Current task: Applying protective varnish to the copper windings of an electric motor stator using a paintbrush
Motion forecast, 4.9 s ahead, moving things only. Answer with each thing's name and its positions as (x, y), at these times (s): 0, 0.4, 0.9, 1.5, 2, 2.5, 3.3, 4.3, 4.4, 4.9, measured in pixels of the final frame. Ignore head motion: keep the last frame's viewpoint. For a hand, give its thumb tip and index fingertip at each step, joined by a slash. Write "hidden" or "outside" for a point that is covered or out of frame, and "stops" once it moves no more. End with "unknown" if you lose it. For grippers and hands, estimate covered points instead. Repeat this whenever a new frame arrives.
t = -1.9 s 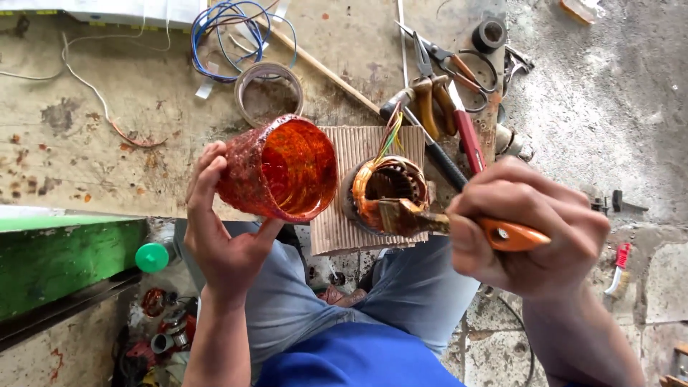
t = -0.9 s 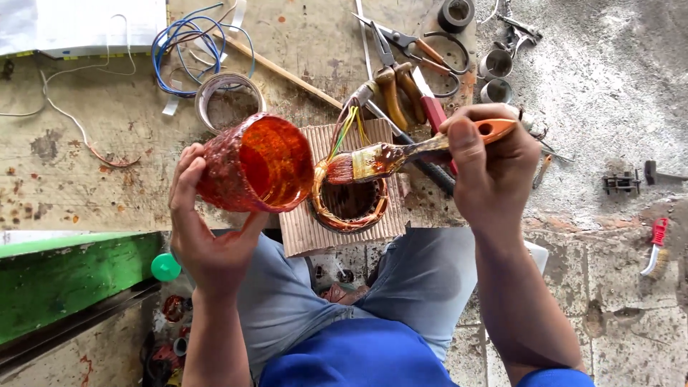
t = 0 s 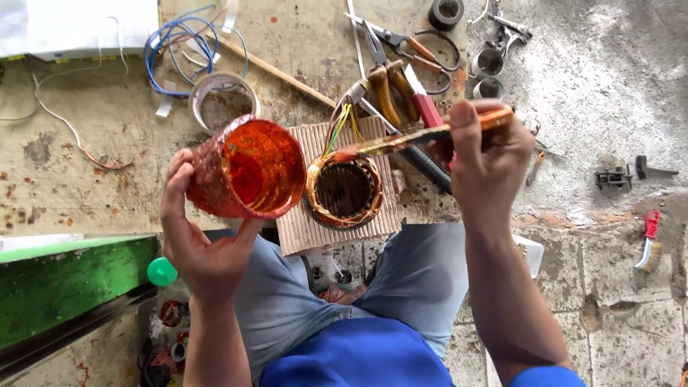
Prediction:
red varnish cup: (247, 168) (246, 171) (247, 177) (228, 187) (235, 192) (262, 199) (245, 177) (265, 202) (264, 199) (243, 178)
orange-handled paintbrush: (421, 137) (426, 133) (448, 180) (439, 192) (385, 192) (339, 207) (410, 179) (328, 205) (337, 193) (423, 204)
left hand: (265, 200)/(187, 172) (261, 204)/(185, 174) (263, 208)/(187, 181) (242, 214)/(165, 194) (248, 218)/(171, 197) (270, 224)/(199, 200) (261, 210)/(186, 185) (261, 219)/(206, 203) (254, 221)/(203, 199) (257, 206)/(185, 183)
right hand: (463, 111)/(454, 128) (472, 107)/(457, 124) (494, 164)/(483, 180) (452, 205)/(463, 190) (381, 210)/(393, 198) (333, 244)/(350, 199) (444, 161)/(436, 167) (313, 229)/(333, 191) (328, 205)/(341, 182) (449, 187)/(448, 186)

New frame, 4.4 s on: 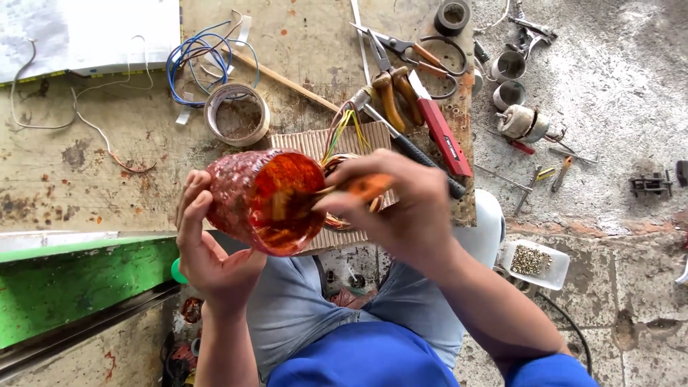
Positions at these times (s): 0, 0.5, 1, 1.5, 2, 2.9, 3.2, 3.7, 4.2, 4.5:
red varnish cup: (265, 200) (248, 181) (257, 188) (267, 183) (275, 178) (236, 192) (228, 195) (238, 192) (246, 193) (271, 193)
orange-handled paintbrush: (328, 195) (420, 207) (469, 215) (490, 206) (413, 153) (390, 181) (344, 193) (352, 201) (386, 204) (327, 205)
left hand: (256, 221)/(207, 199) (261, 208)/(194, 185) (260, 214)/(201, 189) (272, 209)/(212, 183) (274, 194)/(227, 174) (239, 225)/(195, 195) (232, 229)/(188, 197) (242, 221)/(191, 194) (251, 216)/(194, 196) (272, 214)/(213, 193)
right hand: (319, 206)/(332, 184) (445, 190)/(444, 189) (494, 207)/(503, 200) (530, 222)/(542, 202) (442, 105)/(442, 117) (390, 174)/(407, 163) (335, 188)/(355, 180) (344, 224)/(360, 210) (385, 241)/(399, 221) (314, 236)/(331, 193)

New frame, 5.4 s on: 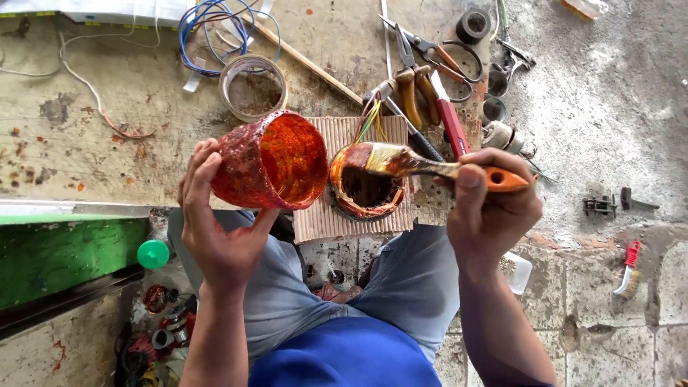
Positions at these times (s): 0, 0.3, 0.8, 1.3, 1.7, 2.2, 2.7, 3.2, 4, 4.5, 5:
red varnish cup: (270, 161) (269, 163) (266, 161) (253, 169) (251, 171) (254, 172) (254, 173) (285, 177) (254, 160) (286, 176) (323, 166)
orange-handled paintbrush: (435, 168) (447, 173) (417, 168) (438, 170) (452, 190) (422, 196) (402, 203) (374, 212) (464, 237) (504, 235) (429, 171)
left hand: (281, 191)/(215, 163) (278, 192)/(213, 164) (278, 191)/(207, 160) (264, 195)/(193, 168) (261, 199)/(191, 172) (263, 201)/(194, 173) (267, 204)/(195, 175) (291, 206)/(228, 172) (266, 194)/(198, 162) (293, 205)/(229, 172) (323, 194)/(266, 160)
right hand: (471, 169)/(468, 164) (490, 178)/(489, 170) (435, 162)/(441, 160) (474, 161)/(474, 167) (496, 192)/(487, 203) (449, 202)/(451, 211) (412, 202)/(420, 209) (372, 232)/(396, 203) (508, 244)/(502, 239) (543, 262)/(553, 241) (466, 162)/(453, 145)

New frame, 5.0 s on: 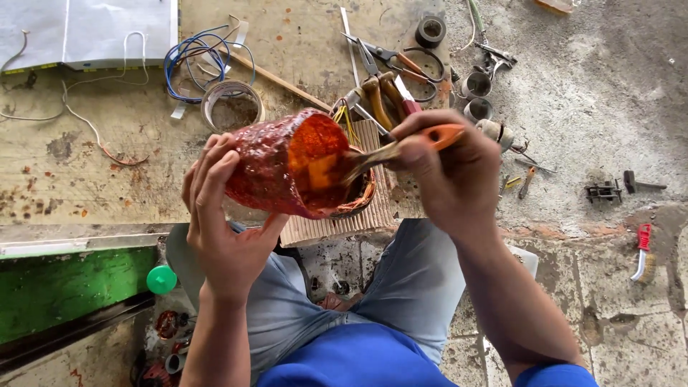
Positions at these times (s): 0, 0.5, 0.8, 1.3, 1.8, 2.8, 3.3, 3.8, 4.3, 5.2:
red varnish cup: (288, 164) (262, 166) (257, 165) (261, 171) (238, 178) (246, 180) (279, 163) (260, 156) (255, 163) (266, 180)
orange-handled paintbrush: (378, 157) (443, 162) (408, 176) (349, 200) (278, 169) (289, 172) (330, 168) (428, 152) (411, 157) (456, 172)
left hand: (294, 192)/(233, 162) (269, 191)/(209, 167) (267, 196)/(203, 168) (272, 200)/(209, 174) (256, 207)/(190, 181) (258, 209)/(192, 179) (292, 194)/(221, 161) (276, 191)/(204, 161) (273, 197)/(200, 167) (279, 210)/(209, 179)
right hand: (405, 143)/(398, 132) (475, 150)/(472, 155) (413, 185)/(425, 173) (361, 226)/(374, 191) (352, 161)/(364, 129) (366, 158)/(374, 118) (321, 194)/(327, 151) (465, 154)/(466, 144) (431, 161)/(438, 151) (500, 181)/(515, 167)

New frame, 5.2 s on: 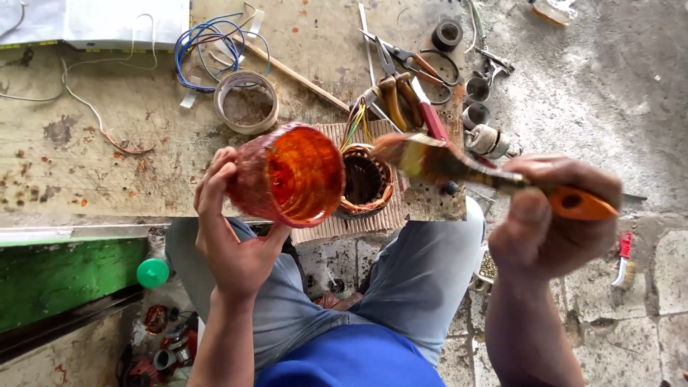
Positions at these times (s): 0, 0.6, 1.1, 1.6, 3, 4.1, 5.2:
red varnish cup: (286, 175) (268, 160) (265, 167) (219, 159) (199, 155) (199, 155) (219, 169)
orange-handled paintbrush: (489, 178) (416, 170) (419, 189) (226, 173) (188, 172) (188, 172) (211, 187)
motor stator with copper windings: (362, 181) (362, 181) (362, 181) (362, 181) (377, 164) (369, 182) (369, 182)
left hand: (296, 207)/(229, 172) (284, 197)/(217, 162) (284, 204)/(215, 169) (258, 195)/(180, 172) (311, 244)/(296, 231) (307, 244)/(294, 229) (259, 193)/(136, 176)
right hand: (534, 189)/(547, 176) (461, 164)/(448, 161) (452, 196)/(459, 173) (390, 224)/(445, 108) (427, 176)/(323, 168) (383, 230)/(380, 223) (251, 252)/(249, 184)

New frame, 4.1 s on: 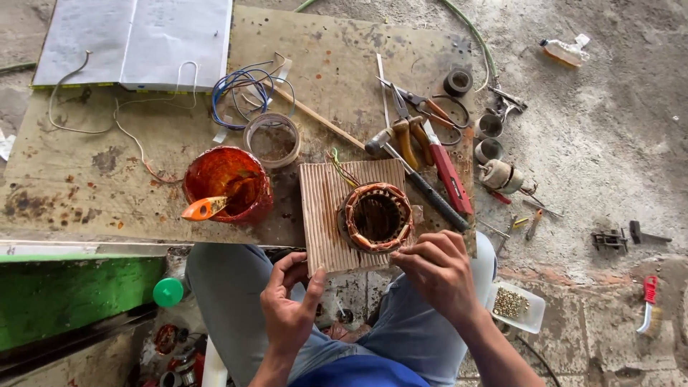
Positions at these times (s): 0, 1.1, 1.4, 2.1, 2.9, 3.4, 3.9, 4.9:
red varnish cup: (228, 186) (245, 201) (268, 226) (283, 207) (292, 212) (327, 218) (303, 194) (334, 226)
orange-handled paintbrush: (218, 203) (237, 217) (280, 238) (426, 221) (504, 253) (386, 219) (466, 194) (391, 246)
left hand: (321, 273)/(309, 258) (280, 223)/(175, 206) (290, 242)/(189, 230) (302, 229)/(209, 205) (308, 235)/(219, 208) (324, 224)/(263, 190) (309, 218)/(236, 183) (325, 234)/(270, 210)
right hand: (395, 263)/(392, 256) (272, 280)/(275, 218) (278, 278)/(294, 236) (473, 224)/(462, 218) (557, 259)/(554, 259) (388, 216)/(391, 202) (520, 193)/(502, 191) (385, 266)/(400, 239)

